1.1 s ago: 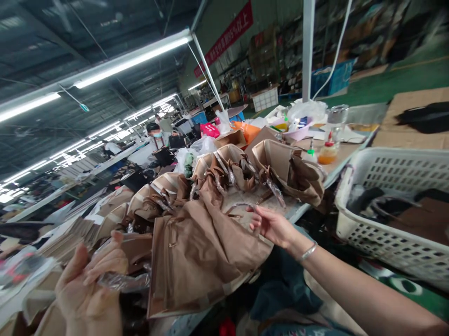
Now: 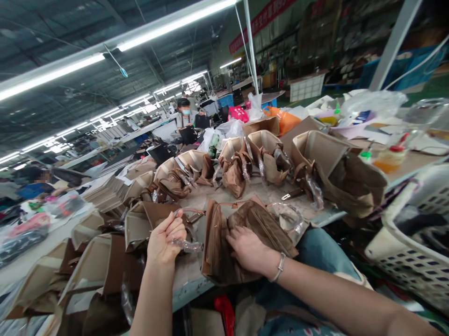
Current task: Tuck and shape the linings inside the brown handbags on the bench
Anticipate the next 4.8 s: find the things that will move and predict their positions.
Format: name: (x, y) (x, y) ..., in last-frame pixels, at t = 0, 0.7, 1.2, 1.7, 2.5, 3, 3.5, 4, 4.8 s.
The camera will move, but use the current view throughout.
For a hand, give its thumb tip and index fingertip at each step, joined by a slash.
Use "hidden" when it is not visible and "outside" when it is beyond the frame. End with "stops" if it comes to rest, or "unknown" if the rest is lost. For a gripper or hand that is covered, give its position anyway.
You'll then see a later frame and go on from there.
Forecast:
brown handbag with fabric lining: (242, 243) (228, 243) (233, 220) (235, 237) (234, 239) (233, 237) (232, 237) (231, 235) (234, 238)
left hand: (174, 216)/(181, 212) (154, 236)/(159, 232) (195, 252)/(198, 247) (204, 243)/(193, 226) (206, 232)/(205, 223) (204, 229)/(205, 225) (204, 231)/(197, 223) (200, 233)/(201, 228) (201, 225)/(200, 226)
right hand: (233, 253)/(229, 238) (279, 202)/(279, 202) unknown

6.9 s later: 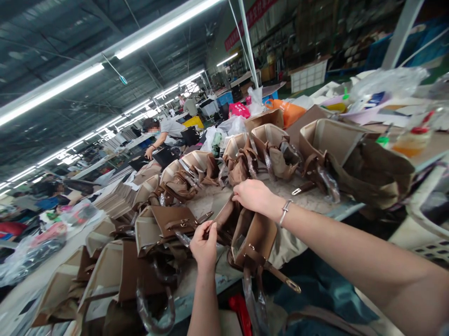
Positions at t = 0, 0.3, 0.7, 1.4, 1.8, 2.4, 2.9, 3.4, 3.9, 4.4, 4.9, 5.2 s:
left hand: (215, 225)/(212, 222) (215, 225)/(213, 222) (214, 224)/(211, 222) (214, 223)/(212, 222) (221, 218)/(220, 212) (227, 203)/(228, 207) (228, 203)/(228, 209) (237, 196)/(236, 194) (237, 192)/(238, 191) (240, 190)/(239, 183) (240, 187)/(243, 188) (239, 194)/(235, 180)
right hand: (234, 198)/(240, 198) (235, 198)/(234, 190) (234, 197)/(231, 191) (234, 197)/(234, 194) (234, 196)/(236, 196) (238, 195)/(240, 193) (241, 189)/(242, 189) (240, 188)/(243, 190) (251, 187)/(247, 176) (296, 213)/(289, 208) (304, 228)/(296, 225) (296, 216)/(289, 212)

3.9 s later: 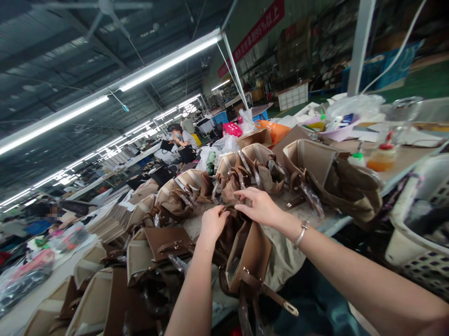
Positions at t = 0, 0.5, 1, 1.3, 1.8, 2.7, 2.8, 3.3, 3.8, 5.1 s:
left hand: (228, 212)/(229, 210) (230, 209)/(230, 202) (231, 207)/(233, 207) (230, 213)/(226, 199) (227, 214)/(229, 216) (227, 212)/(229, 214) (227, 212)/(230, 214) (228, 212)/(229, 213) (228, 208)/(231, 209) unknown
right hand: (239, 207)/(235, 196) (285, 230)/(279, 225) (296, 245)/(289, 242) (285, 233)/(279, 230) (233, 212)/(235, 210) (233, 205)/(238, 207) (233, 205)/(237, 205) (232, 206)/(232, 207) (229, 206)/(230, 205) (269, 248)/(273, 253)

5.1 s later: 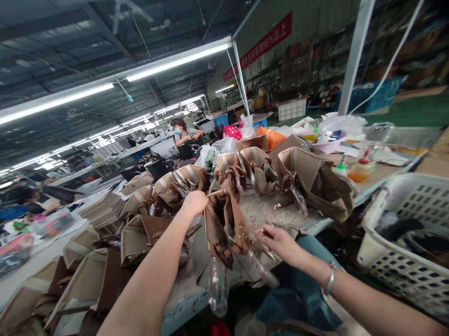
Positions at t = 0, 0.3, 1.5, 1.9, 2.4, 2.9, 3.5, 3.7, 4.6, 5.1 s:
right hand: (258, 236)/(261, 240) (265, 210)/(261, 206) (245, 209)/(249, 213) (245, 211)/(249, 214) (241, 215)/(240, 207) (235, 211)/(240, 213) stops

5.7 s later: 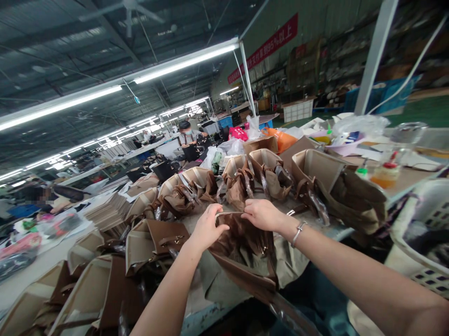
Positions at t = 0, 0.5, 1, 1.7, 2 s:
brown handbag with fabric lining: (246, 256) (254, 261) stops
left hand: (226, 226)/(224, 210) (234, 223)/(235, 215) (239, 215)/(237, 217) (237, 213)/(235, 215) (236, 218)/(232, 212)
right hand: (242, 216)/(249, 219) (254, 219)/(260, 222) (254, 219)/(260, 222) (244, 222)/(252, 217) (239, 214)/(245, 215)

